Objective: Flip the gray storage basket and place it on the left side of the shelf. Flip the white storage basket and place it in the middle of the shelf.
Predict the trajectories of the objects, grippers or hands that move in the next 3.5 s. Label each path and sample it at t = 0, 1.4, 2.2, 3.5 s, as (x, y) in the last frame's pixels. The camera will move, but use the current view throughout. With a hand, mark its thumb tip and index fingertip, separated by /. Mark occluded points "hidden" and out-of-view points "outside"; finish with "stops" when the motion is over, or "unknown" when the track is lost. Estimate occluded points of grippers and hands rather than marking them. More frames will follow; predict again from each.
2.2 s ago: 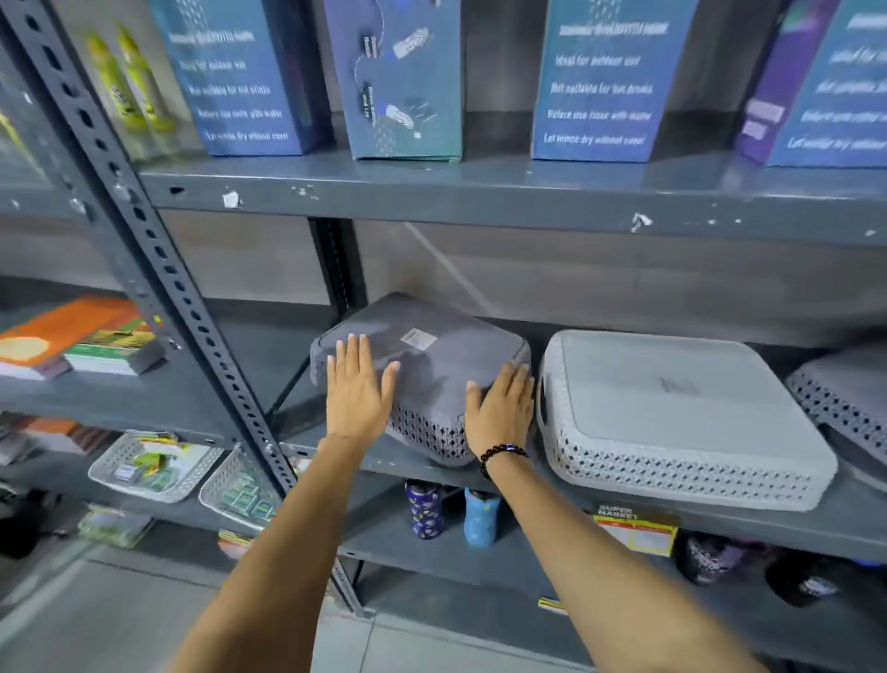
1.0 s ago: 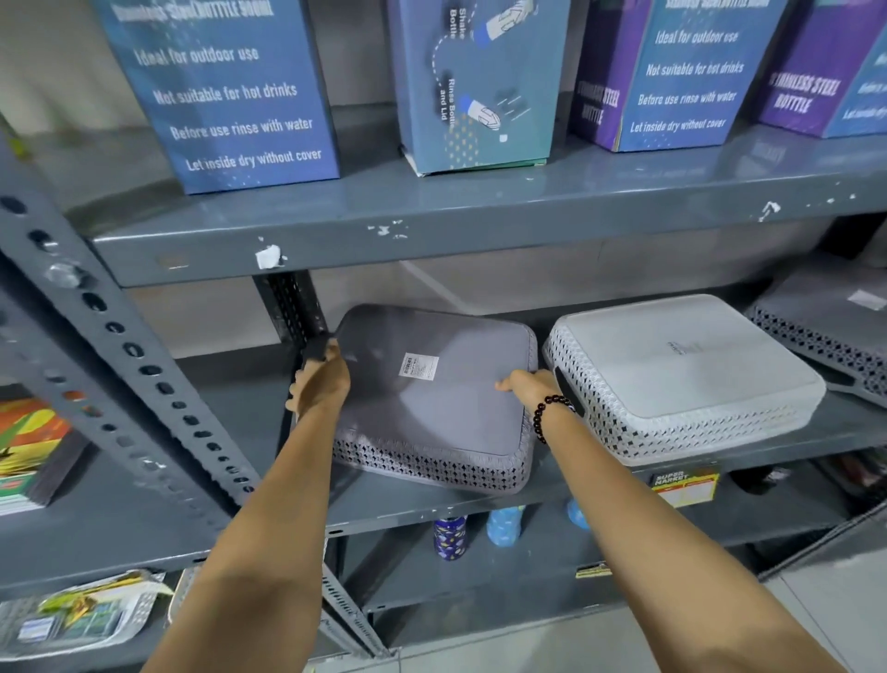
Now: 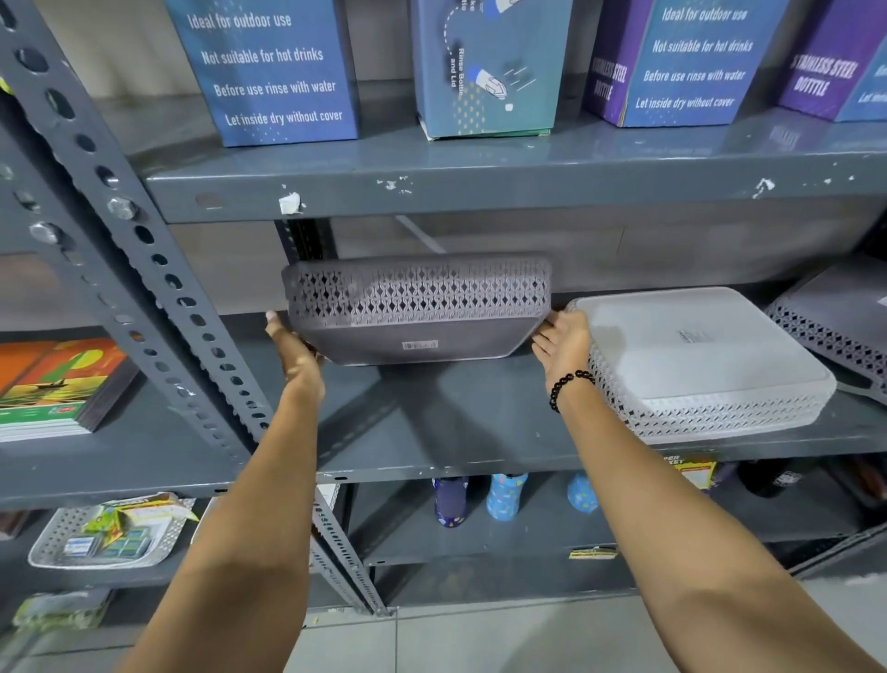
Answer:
gray perforated storage basket: (419, 311) (419, 375) (427, 378) (427, 378)
white perforated storage basket: (697, 361) (697, 361) (697, 361) (669, 358)
left hand: (270, 311)/(314, 313) (302, 383)/(298, 385) (409, 335)/(380, 313) (581, 303)/(559, 329)
right hand: (557, 314)/(531, 311) (530, 384)/(526, 370) (541, 355)/(559, 347) (752, 301)/(762, 314)

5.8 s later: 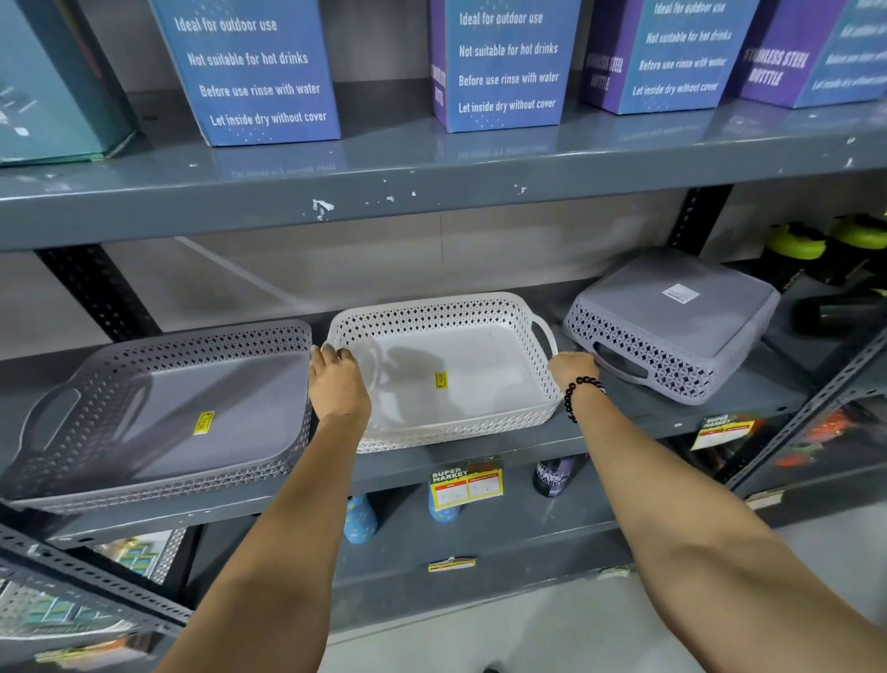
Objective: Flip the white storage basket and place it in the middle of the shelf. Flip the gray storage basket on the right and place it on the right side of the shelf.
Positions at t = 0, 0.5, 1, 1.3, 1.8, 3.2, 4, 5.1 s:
gray perforated storage basket: (672, 322) (669, 315) (661, 323) (646, 323) (623, 328) (659, 290) (675, 307) (662, 337)
left hand: (337, 387)/(330, 352) (536, 310)/(522, 296) (646, 296)/(574, 303) (619, 301)/(557, 299) (591, 309)/(543, 298) (589, 230)/(571, 246) (558, 263)/(574, 277) (572, 340)/(557, 322)
right hand: (555, 363)/(561, 365) (663, 336)/(664, 333) (744, 295)/(746, 282) (735, 286)/(735, 271) (714, 285)/(730, 281) (777, 238)/(768, 248) (836, 270)/(794, 276) (788, 343)/(782, 336)

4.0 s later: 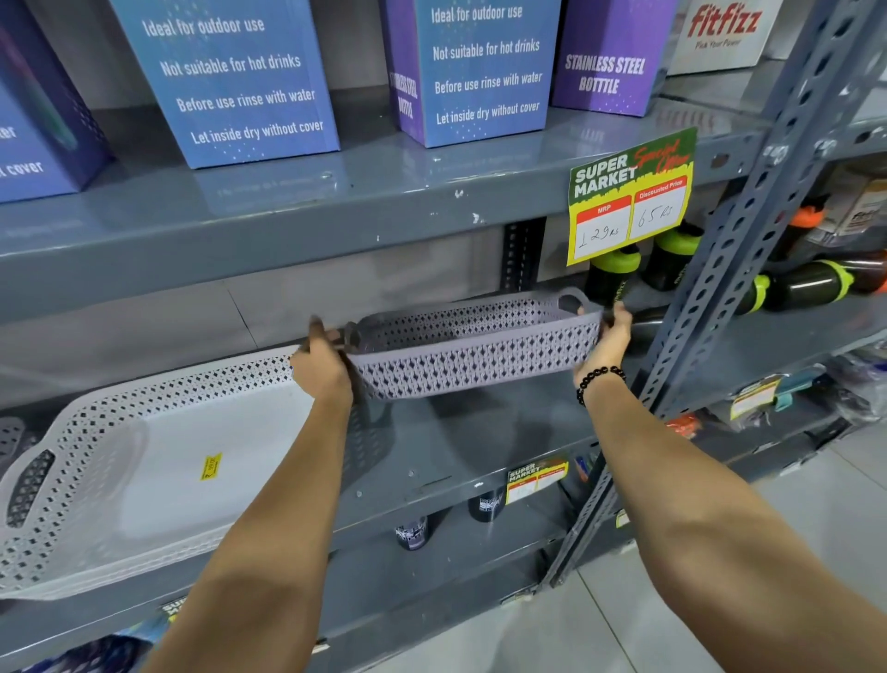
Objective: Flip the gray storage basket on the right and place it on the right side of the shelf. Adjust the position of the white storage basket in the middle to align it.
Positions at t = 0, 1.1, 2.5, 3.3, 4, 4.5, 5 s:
white perforated storage basket: (166, 465) (166, 465) (199, 459) (217, 452) (216, 453) stops
gray perforated storage basket: (474, 347) (465, 384) (442, 388) stops
left hand: (315, 319)/(342, 331) (344, 406)/(331, 385) outside (43, 527)/(28, 486) (48, 507)/(24, 468) (5, 510)/(6, 444) (5, 509)/(20, 440)
right hand: (611, 298)/(584, 304) (584, 376)/(585, 366) (292, 414)/(344, 390) (313, 450)/(353, 398) (330, 439)/(341, 396) (332, 421)/(331, 367) (337, 420)/(327, 365)

